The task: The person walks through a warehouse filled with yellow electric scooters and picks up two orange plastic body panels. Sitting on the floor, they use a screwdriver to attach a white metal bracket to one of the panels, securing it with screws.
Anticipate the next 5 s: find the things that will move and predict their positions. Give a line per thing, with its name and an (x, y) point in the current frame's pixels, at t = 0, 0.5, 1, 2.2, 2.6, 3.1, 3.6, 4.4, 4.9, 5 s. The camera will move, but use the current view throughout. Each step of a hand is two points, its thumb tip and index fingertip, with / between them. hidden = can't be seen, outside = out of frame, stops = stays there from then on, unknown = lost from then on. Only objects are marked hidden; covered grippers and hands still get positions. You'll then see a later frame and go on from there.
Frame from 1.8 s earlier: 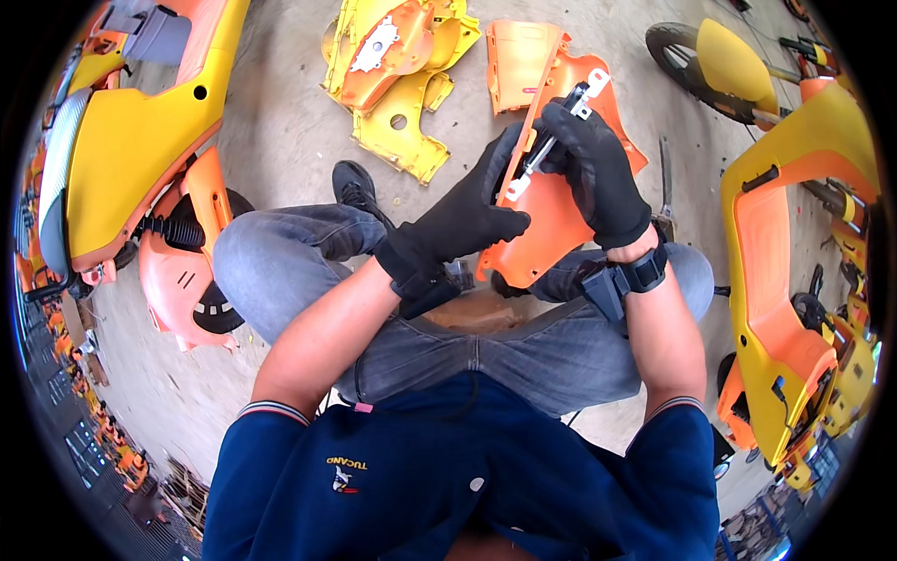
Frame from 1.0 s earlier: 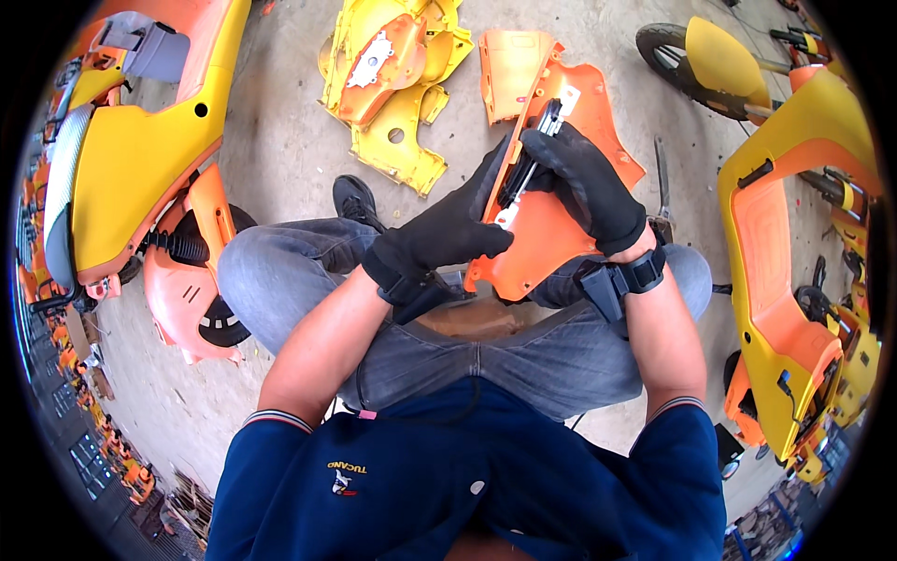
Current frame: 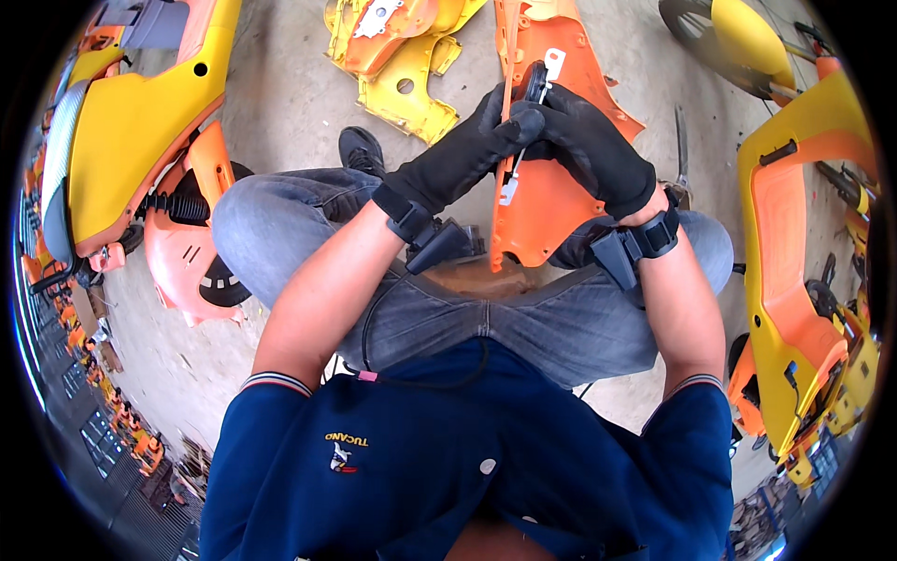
large orange body panel: (554, 154) (541, 179) (524, 159) (559, 133) (562, 132) (568, 129) (570, 132) (561, 136) (542, 90) (543, 88)
white bracket with black oval face: (531, 123) (512, 132) (534, 115) (516, 132) (514, 135) (512, 144) (513, 143) (514, 108) (479, 74) (483, 71)
left hand: (529, 112)/(552, 113) (492, 106)/(529, 112) (495, 89)/(518, 81) (516, 78)/(541, 138) (520, 88)/(545, 90) (529, 89)/(551, 78) (524, 91)/(548, 85) (528, 136)/(529, 101) (493, 90)/(489, 71) (493, 85)/(489, 66)
right hand: (531, 109)/(516, 114) (532, 102)/(506, 109) (537, 100)/(530, 105) (522, 115)/(517, 91) (526, 124)/(524, 85) (529, 129)/(531, 94) (529, 131)/(528, 95) (532, 141)/(540, 87) (606, 97)/(586, 90) (587, 109)/(570, 103)

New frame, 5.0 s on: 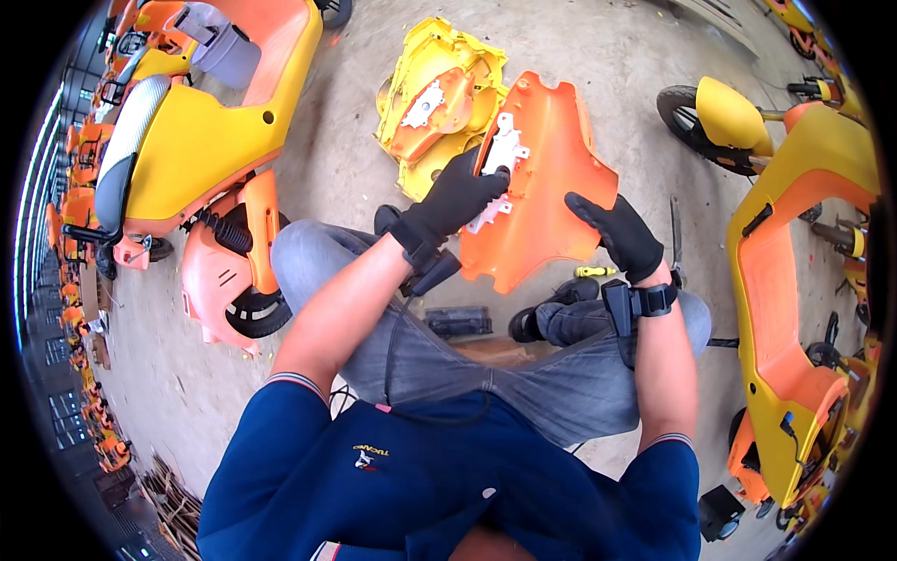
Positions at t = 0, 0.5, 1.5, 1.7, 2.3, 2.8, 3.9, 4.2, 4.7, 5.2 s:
large orange body panel: (542, 182) (552, 173) (546, 177) (547, 180) (548, 180) (546, 183) (544, 180) (473, 140) (391, 144) (380, 152)
white bracket with black oval face: (499, 168) (512, 162) (502, 169) (503, 174) (502, 177) (503, 178) (498, 174) (417, 124) (345, 154) (334, 168)
small orange panel with red sticker: (529, 112) (529, 112) (529, 112) (529, 112) (529, 112) (529, 112) (529, 112) (529, 112) (547, 132) (553, 118)
left hand: (506, 179)/(504, 164) (517, 199)/(515, 182) (514, 189)/(506, 177) (520, 199)/(514, 185) (518, 197)/(509, 191) (516, 198)/(510, 189) (511, 203)/(507, 192) (439, 149)/(437, 146) (371, 163)/(372, 156) (362, 174)/(359, 168)
right hand: (573, 198)/(564, 194) (583, 196)/(575, 193) (577, 204)/(575, 206) (581, 204)/(576, 204) (581, 202)/(577, 200) (582, 194)/(580, 190) (585, 198)/(581, 194) (611, 137)/(594, 139) (545, 175)/(541, 189) (555, 168)/(550, 178)

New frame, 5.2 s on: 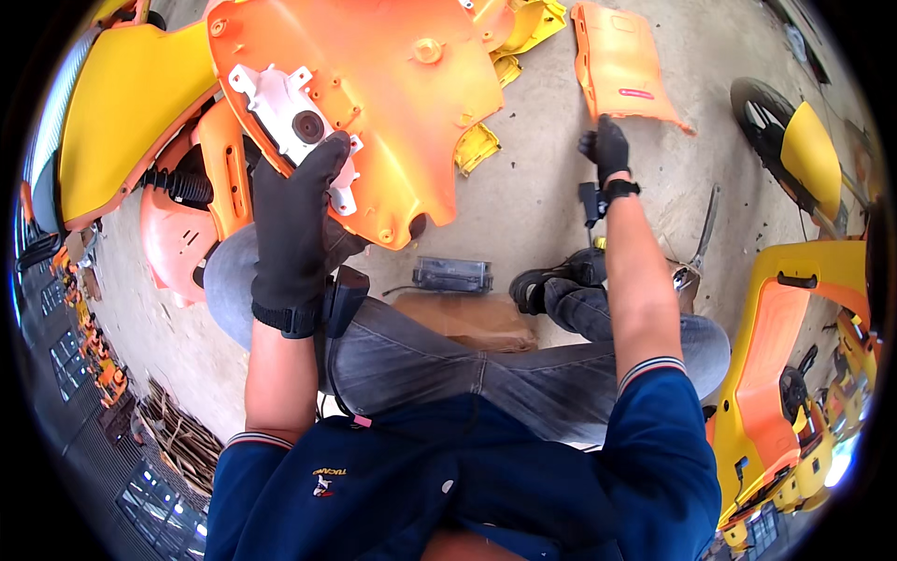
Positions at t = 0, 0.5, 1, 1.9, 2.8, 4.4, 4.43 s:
large orange body panel: (371, 98) (387, 107) (399, 118) (515, 145) (482, 126) (549, 157) (555, 168)
white bracket with black oval face: (296, 129) (307, 129) (325, 133) (420, 121) (408, 119) (474, 121) (490, 131)
small orange panel with red sticker: (622, 65) (643, 63) stops
left hand: (340, 141)/(337, 121) (351, 156)/(346, 135) (368, 147)/(364, 139) (456, 165)/(451, 140) (443, 145)/(442, 129) (506, 176)/(498, 151) (509, 180)/(501, 155)
right hand: (603, 117)/(594, 126) (533, 151)/(538, 147) (519, 166)/(518, 162) (742, 274)/(741, 266) (633, 256)/(641, 257) unknown

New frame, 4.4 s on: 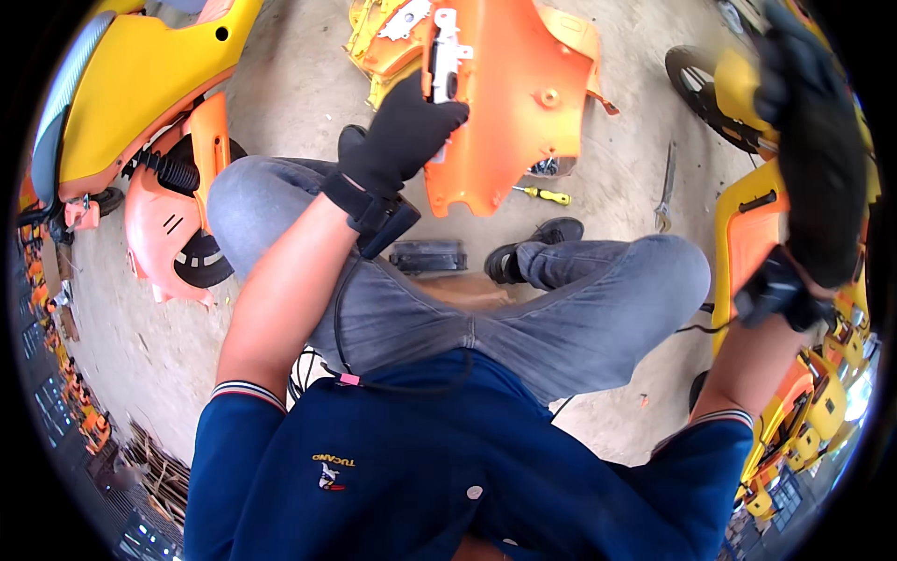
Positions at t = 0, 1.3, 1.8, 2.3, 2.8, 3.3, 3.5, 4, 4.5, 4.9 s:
large orange body panel: (499, 98) (541, 126) (535, 121) (534, 129) (539, 128) (537, 128) (541, 129) (532, 135) (536, 128) (538, 127)
white bracket with black oval face: (444, 77) (500, 111) (504, 121) (499, 122) (499, 120) (494, 132) (498, 134) (483, 156) (486, 147) (484, 144)
left hand: (464, 110)/(455, 98) (496, 153)/(492, 100) (496, 160)/(491, 92) (493, 158)/(486, 91) (496, 158)/(492, 85) (524, 153)/(496, 82) (533, 148)/(507, 87) (502, 147)/(513, 137) (512, 137)/(522, 140) (505, 139)/(515, 124)
right hand: (812, 118)/(794, 72) (523, 103)/(521, 100) (521, 115)/(520, 112) (517, 115)/(520, 118) (523, 111)/(520, 115) (520, 113)/(519, 118) (523, 115)/(522, 122) (509, 126)/(507, 134) (515, 117)/(510, 123) (513, 117)/(504, 121)

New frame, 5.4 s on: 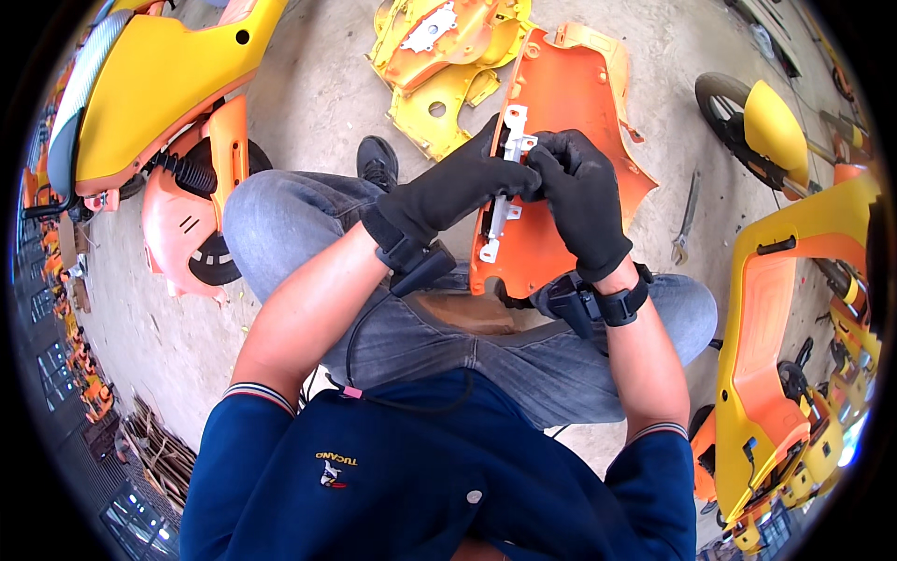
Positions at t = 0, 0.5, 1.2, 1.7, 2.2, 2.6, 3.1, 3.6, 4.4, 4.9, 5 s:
large orange body panel: (558, 165) (559, 164) (554, 166) (563, 168) (564, 168) (560, 173) (547, 149) (545, 161) (545, 165) (554, 172) (556, 171)
white bracket with black oval face: (506, 182) (505, 179) (502, 185) (504, 185) (504, 190) (507, 201) (494, 182) (489, 186) (507, 186) (552, 161) (558, 156)
left hand: (529, 178)/(539, 133) (532, 175)/(540, 148) (540, 180)/(542, 129) (543, 178)/(550, 147) (509, 134)/(538, 158) (513, 156)/(542, 148) (491, 145)/(515, 127) (504, 120)/(517, 112) (498, 156)/(510, 111) (549, 205)/(536, 110) (557, 213)/(535, 110)
right hand: (537, 153)/(531, 152) (540, 147)/(535, 147) (539, 154)/(531, 152) (539, 155)/(536, 150) (533, 157)/(531, 151) (531, 152)/(532, 139) (533, 169)/(515, 169) (511, 174)/(487, 181) (519, 177)/(496, 181) (569, 160)/(548, 131) (577, 155)/(555, 129)

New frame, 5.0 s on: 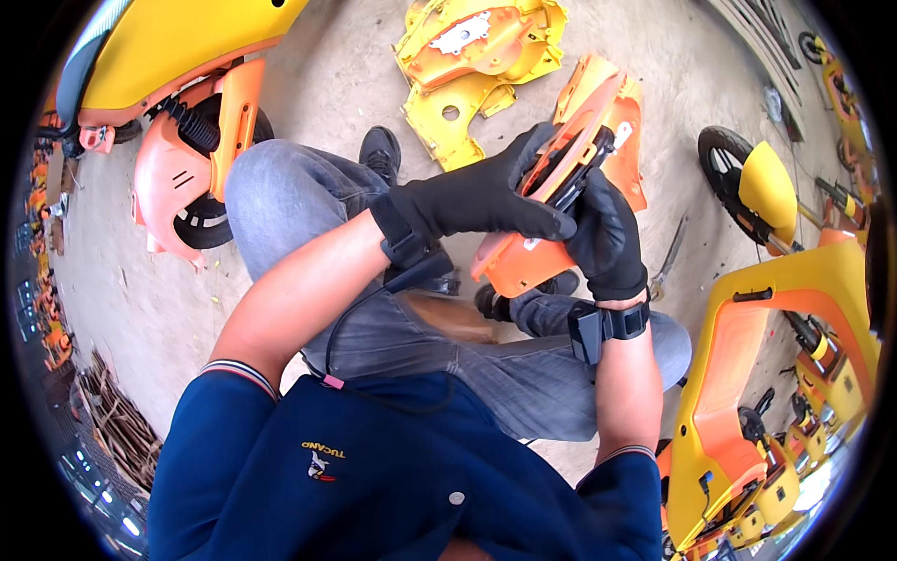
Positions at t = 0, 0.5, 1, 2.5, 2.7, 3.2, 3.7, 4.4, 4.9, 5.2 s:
large orange body panel: (568, 194) (578, 166) (577, 165) (585, 170) (583, 171) (581, 177) (576, 175) (572, 189) (580, 174) (582, 165)
white bracket with black oval face: (572, 180) (571, 158) (578, 155) (586, 164) (583, 168) (583, 172) (576, 169) (582, 153) (584, 167) (582, 160)
left hand: (569, 232)/(558, 133) (567, 257)/(556, 125) (577, 260)/(564, 121) (575, 256)/(560, 124) (577, 267)/(563, 127) (582, 243)/(561, 130) (583, 249)/(563, 124) (580, 195)/(576, 127) (583, 271)/(567, 123) (581, 267)/(562, 115)
right hand: (588, 182)/(571, 154) (610, 174)/(576, 146) (614, 176)/(582, 150) (628, 174)/(597, 143) (627, 179)/(596, 149) (610, 193)/(586, 166) (608, 194)/(581, 167) (625, 177)/(596, 159) (616, 181)/(586, 169) (631, 182)/(597, 164)

